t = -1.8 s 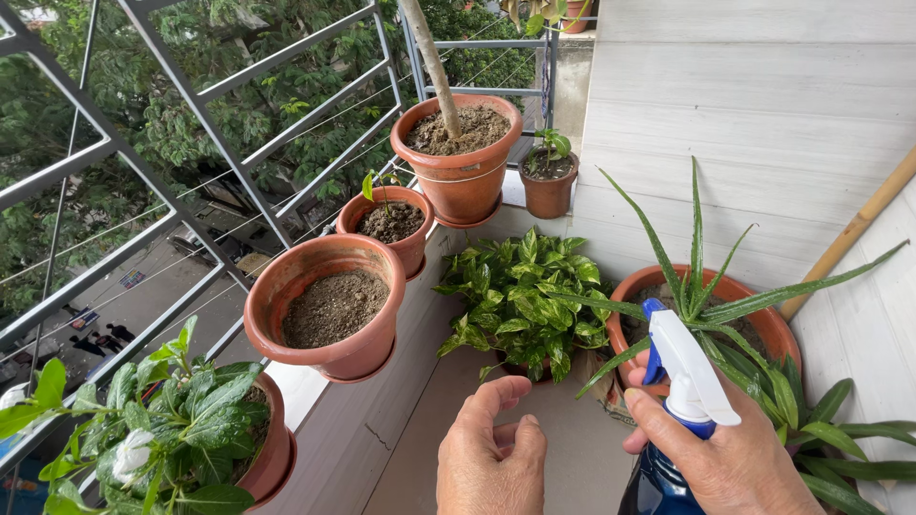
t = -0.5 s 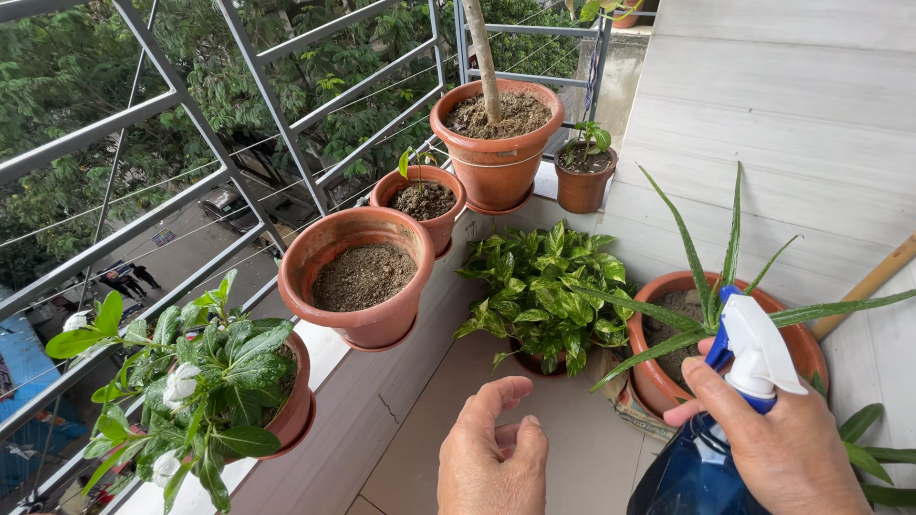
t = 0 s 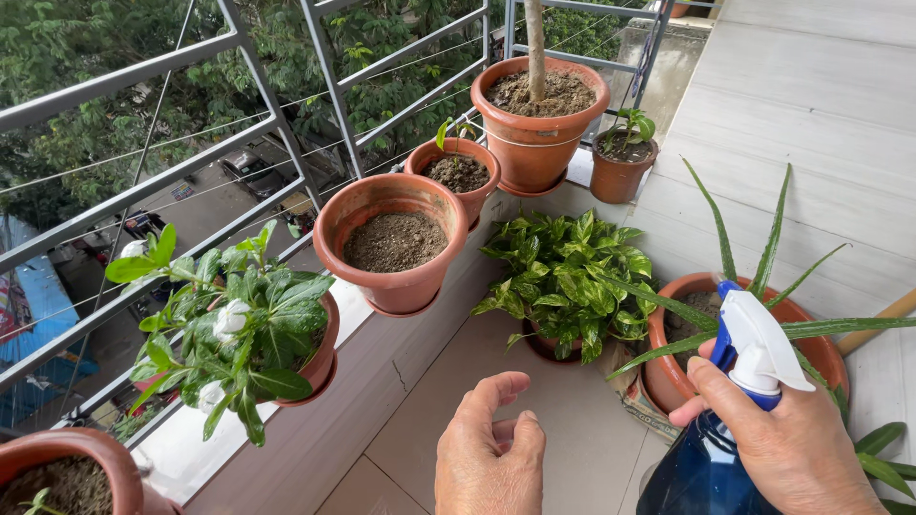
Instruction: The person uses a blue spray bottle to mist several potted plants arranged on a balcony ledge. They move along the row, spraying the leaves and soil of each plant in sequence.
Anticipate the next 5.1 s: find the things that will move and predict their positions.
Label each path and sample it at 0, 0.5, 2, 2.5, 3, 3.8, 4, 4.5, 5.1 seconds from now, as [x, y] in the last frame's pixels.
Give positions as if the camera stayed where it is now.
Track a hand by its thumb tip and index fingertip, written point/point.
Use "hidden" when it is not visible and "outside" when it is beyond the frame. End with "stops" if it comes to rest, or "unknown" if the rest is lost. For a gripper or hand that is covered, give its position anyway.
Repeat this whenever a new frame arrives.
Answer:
blue spray bottle with white trigger head: [726, 438] [712, 441] [411, 421] outside hidden outside outside hidden hidden
left hand: [529, 414]/[520, 377] [475, 439]/[477, 399] outside outside outside unknown
right hand: [695, 362]/[706, 343] [683, 365]/[701, 337] [338, 389]/[350, 360] outside unknown

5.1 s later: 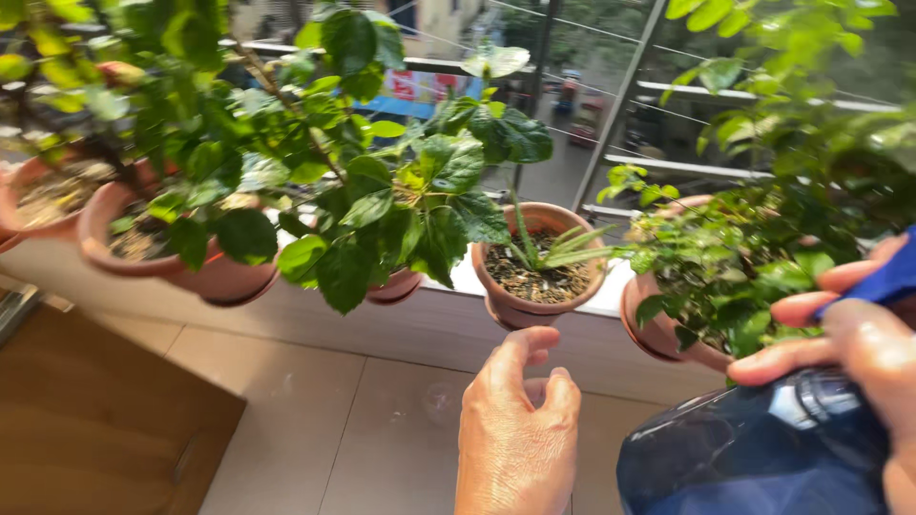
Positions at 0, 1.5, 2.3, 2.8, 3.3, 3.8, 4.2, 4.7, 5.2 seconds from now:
blue spray bottle with white trigger head: [819, 408] outside outside hidden hidden hidden hidden outside outside
left hand: [561, 375]/[547, 337] outside outside unknown

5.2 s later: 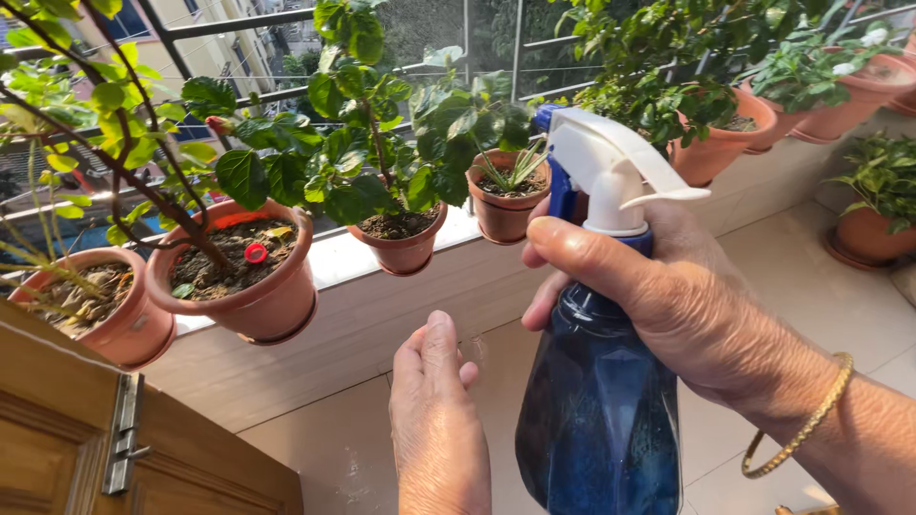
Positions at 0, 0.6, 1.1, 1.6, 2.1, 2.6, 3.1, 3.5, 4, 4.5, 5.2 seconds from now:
blue spray bottle with white trigger head: [598, 326] [571, 291] [623, 249] [613, 271] [521, 313] [499, 295] [500, 298] [523, 356] [523, 366] [520, 386] [475, 410]
left hand: [434, 315]/[444, 328] [362, 314]/[360, 324] [319, 308]/[318, 314] [347, 290]/[341, 291] [395, 294]/[377, 292] [393, 300]/[373, 305] [383, 302]/[366, 310] [387, 306]/[365, 313] [388, 308]/[365, 311] [386, 307]/[362, 312] [384, 326]/[362, 326]
right hand: [555, 232]/[532, 231] [532, 185]/[524, 201] [591, 146]/[582, 182] [568, 168]/[551, 183] [457, 220]/[467, 207] [420, 187]/[446, 212] [428, 192]/[454, 189] [458, 256]/[475, 188] [461, 272]/[488, 185] [455, 303]/[481, 228] [399, 380]/[408, 279]

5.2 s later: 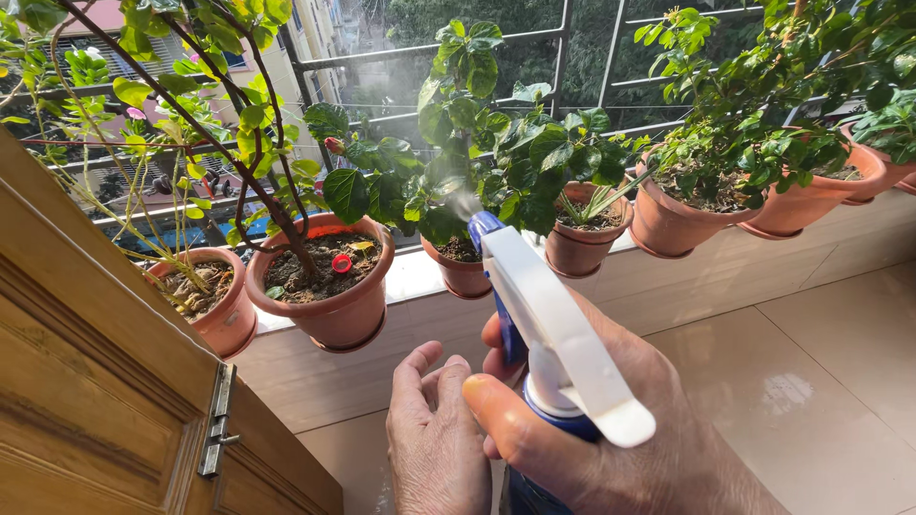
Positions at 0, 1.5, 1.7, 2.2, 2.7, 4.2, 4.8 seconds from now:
blue spray bottle with white trigger head: [555, 443] [578, 428] [569, 429] [566, 436] [566, 438] [675, 404] [672, 405]
left hand: [459, 353]/[435, 351] [468, 361]/[432, 351] [468, 364]/[433, 352] [470, 361]/[432, 350] [470, 359]/[432, 347] [529, 344]/[487, 324] [541, 355]/[497, 330]
right hand: [485, 405]/[492, 310] [526, 349]/[548, 273] [517, 367]/[530, 291] [510, 381]/[524, 313] [511, 371]/[525, 311] [636, 310]/[656, 264] [628, 316]/[654, 285]

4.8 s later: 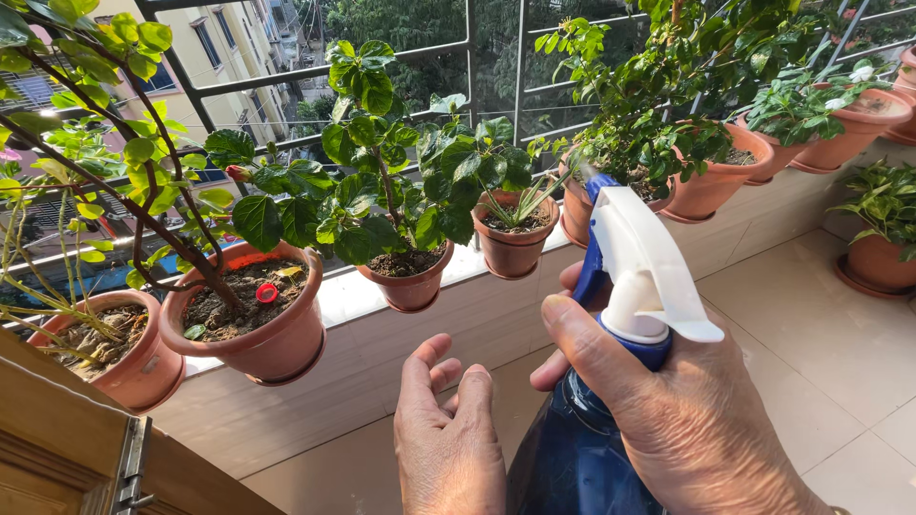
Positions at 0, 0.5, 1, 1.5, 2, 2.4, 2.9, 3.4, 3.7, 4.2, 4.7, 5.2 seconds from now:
blue spray bottle with white trigger head: [601, 401] [597, 406] [590, 416] [611, 372] [623, 363] [607, 392] [602, 395] [611, 373] [658, 353] [702, 372] [760, 360] [889, 288]
left hand: [482, 363]/[440, 341] [482, 360]/[438, 336] [484, 362]/[441, 341] [483, 363]/[441, 338] [482, 361]/[443, 340] [483, 359]/[444, 337] [483, 362]/[443, 341] [483, 364]/[442, 342] [492, 365]/[452, 342] [524, 373]/[484, 348] [563, 376]/[524, 346] [634, 377]/[592, 341]
right hand: [552, 318]/[578, 284] [547, 328]/[573, 283] [533, 338]/[547, 284] [568, 284]/[581, 234] [584, 271]/[595, 245] [565, 302]/[576, 237] [550, 314]/[560, 278] [573, 291]/[581, 253] [625, 258]/[631, 251] [673, 271]/[678, 271] [741, 265]/[742, 247] [887, 162]/[870, 158]

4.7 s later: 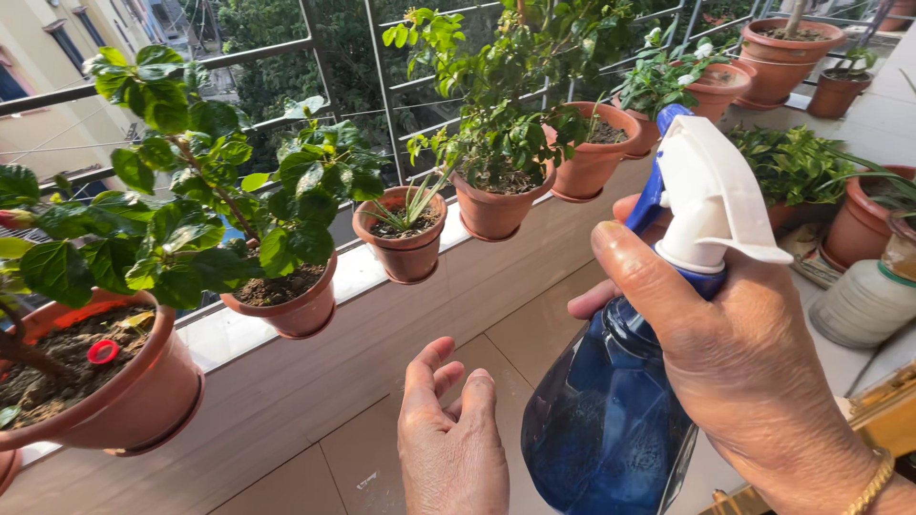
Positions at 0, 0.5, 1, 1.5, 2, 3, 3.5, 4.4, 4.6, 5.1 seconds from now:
blue spray bottle with white trigger head: [637, 329] [731, 250] [792, 232] [801, 212] [787, 185] [714, 208] [764, 183] [760, 185] [763, 197] [723, 291]
left hand: [481, 367]/[444, 342] [547, 357]/[510, 328] [594, 337]/[557, 307] [619, 318]/[585, 292] [615, 298]/[584, 273] [578, 277]/[550, 264] [588, 277]/[561, 267] [598, 284]/[571, 269] stops
right hand: [611, 242]/[616, 224] [714, 134]/[708, 132] [781, 119]/[767, 112] [790, 110]/[773, 116] [746, 91]/[773, 8] [652, 131]/[659, 78] [743, 72]/[734, 55] [723, 91]/[691, 104] [721, 102]/[708, 73] [682, 203]/[703, 168]

